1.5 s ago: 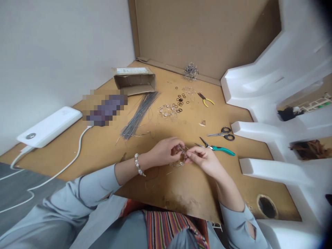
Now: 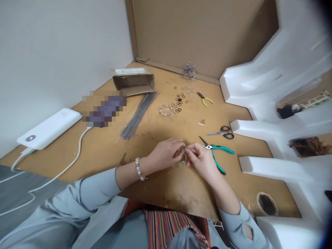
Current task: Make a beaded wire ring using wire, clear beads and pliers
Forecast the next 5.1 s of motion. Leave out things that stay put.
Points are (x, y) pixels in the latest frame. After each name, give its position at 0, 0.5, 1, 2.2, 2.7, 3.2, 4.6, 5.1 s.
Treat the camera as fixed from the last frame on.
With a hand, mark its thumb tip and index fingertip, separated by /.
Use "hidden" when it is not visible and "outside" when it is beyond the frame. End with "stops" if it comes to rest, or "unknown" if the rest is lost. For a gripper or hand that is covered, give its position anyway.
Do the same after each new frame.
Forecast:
beaded wire ring: (180, 154) (180, 155) (181, 161) (177, 159) (178, 162) stops
left hand: (182, 152)/(183, 151) (183, 152)/(185, 146) (182, 149)/(186, 141) (183, 147)/(180, 150) (182, 144)/(180, 148) (181, 153)/(182, 150) (183, 150)/(181, 152) (183, 149)/(180, 152)
right hand: (186, 150)/(186, 153) (187, 149)/(187, 150) (185, 151)/(186, 152) (184, 156)/(184, 157) (183, 155)/(183, 157) (185, 154)/(184, 155) (184, 155)/(184, 156) (205, 158)/(206, 148)

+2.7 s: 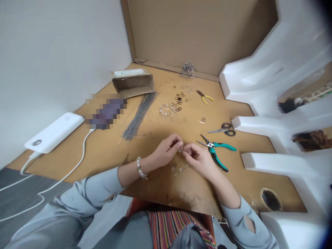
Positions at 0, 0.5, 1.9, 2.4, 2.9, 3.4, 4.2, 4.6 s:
beaded wire ring: (179, 161) (180, 159) (178, 160) (180, 161) (178, 166) (179, 170) (176, 173) (178, 174)
teal-handled pliers: (214, 146) (214, 146) (214, 146) (214, 146) (214, 149) (217, 152) (216, 169) (216, 172)
left hand: (183, 144)/(181, 147) (183, 152)/(183, 149) (184, 149)/(182, 151) (184, 148)/(182, 151) (183, 153)/(181, 154) (184, 152)/(182, 155) (184, 157)/(183, 161) (183, 157)/(182, 159)
right hand: (184, 154)/(185, 156) (186, 153)/(185, 154) (186, 154)/(185, 155) (207, 156)/(208, 146) (217, 162)/(218, 144) (221, 162)/(222, 153) (233, 179)/(218, 169) (233, 181)/(220, 175)

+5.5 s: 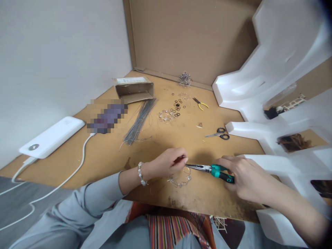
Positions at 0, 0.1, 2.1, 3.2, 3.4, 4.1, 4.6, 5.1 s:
beaded wire ring: (180, 176) (180, 176) (185, 175) (182, 160) (183, 160) (185, 161) (187, 163) (190, 160)
teal-handled pliers: (214, 170) (214, 171) (222, 173) (197, 138) (202, 137) (206, 140) (205, 145) (209, 144)
left hand: (186, 160)/(184, 163) (186, 160)/(184, 163) (188, 161)/(186, 162) (183, 147)/(184, 149) (184, 146)/(182, 150) (186, 144)/(184, 148) (188, 147)/(183, 153) (188, 150)/(185, 153)
right hand: (230, 178)/(217, 171) (231, 179)/(218, 172) (238, 181)/(225, 174) (190, 146)/(191, 144) (192, 147)/(193, 144) (194, 148)/(195, 144) (194, 151)/(194, 147) (197, 148)/(198, 145)

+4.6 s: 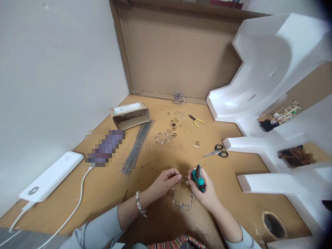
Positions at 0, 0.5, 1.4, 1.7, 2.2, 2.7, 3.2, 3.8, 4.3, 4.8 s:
beaded wire ring: (183, 196) (186, 192) (181, 192) (182, 192) (185, 190) (186, 191) (187, 190) (186, 191) (186, 195) (183, 194)
teal-handled pliers: (199, 178) (202, 176) (204, 188) (201, 187) (203, 188) (205, 189) (205, 191) (206, 188) (206, 185) (219, 176)
left hand: (184, 177)/(179, 183) (184, 181)/(182, 183) (183, 177)/(179, 181) (183, 177)/(179, 181) (183, 181)/(181, 181) (183, 184)/(182, 182) (182, 182)/(182, 181) (182, 182)/(183, 182) (182, 187)/(183, 187) (180, 185)/(183, 184)
right hand: (190, 180)/(190, 176) (193, 178)/(193, 174) (216, 193)/(211, 190) (213, 192)/(208, 188) (213, 195)/(208, 188) (214, 196)/(209, 187) (215, 197)/(210, 191) (220, 193)/(210, 183) (220, 184)/(209, 178) (230, 179)/(221, 173)

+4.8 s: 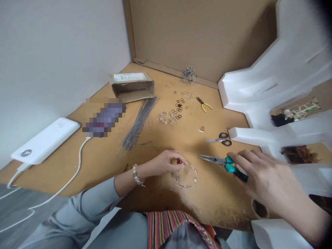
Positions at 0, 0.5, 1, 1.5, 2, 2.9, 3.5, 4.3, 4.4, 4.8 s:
beaded wire ring: (186, 176) (187, 181) (187, 180) (186, 181) (187, 181) (187, 180) (185, 172) (183, 170) stops
teal-handled pliers: (227, 164) (213, 169) (211, 170) (212, 171) (213, 171) (218, 167) (209, 167) (213, 164) stops
left hand: (183, 167)/(186, 166) (185, 169)/(186, 168) (185, 168)/(186, 168) (185, 168)/(186, 167) (185, 169)/(187, 168) (186, 169)/(187, 168) (184, 165)/(187, 164) (178, 150)/(178, 151) (178, 151)/(173, 156) (182, 163)/(181, 165)
right hand: (239, 169)/(230, 162) (224, 167)/(215, 162) (222, 172)/(214, 163) (222, 174)/(215, 166) (222, 176)/(217, 170) (229, 173)/(222, 165) (207, 171)/(212, 164) (192, 162)/(191, 164) stops

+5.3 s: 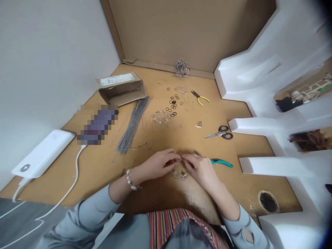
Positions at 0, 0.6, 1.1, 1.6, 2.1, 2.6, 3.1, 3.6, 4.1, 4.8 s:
beaded wire ring: (181, 169) (182, 166) (182, 167) (182, 167) (184, 165) (184, 165) (185, 164) (188, 164) (190, 165) (183, 167)
left hand: (178, 163)/(182, 162) (176, 161)/(175, 160) (177, 166)/(182, 162) (171, 163)/(176, 163) (176, 168)/(176, 169) (179, 166)/(174, 168) (176, 162)/(173, 164) (181, 160)/(185, 157) (186, 164)/(186, 162) (177, 171)/(178, 168)
right hand: (185, 161)/(180, 158) (190, 159)/(185, 157) (190, 162)/(185, 158) (192, 162)/(187, 160) (193, 160)/(188, 158) (192, 159)/(188, 159) (192, 160)/(189, 155) (195, 173)/(198, 153) (194, 170)/(198, 156) (198, 162)/(194, 162)

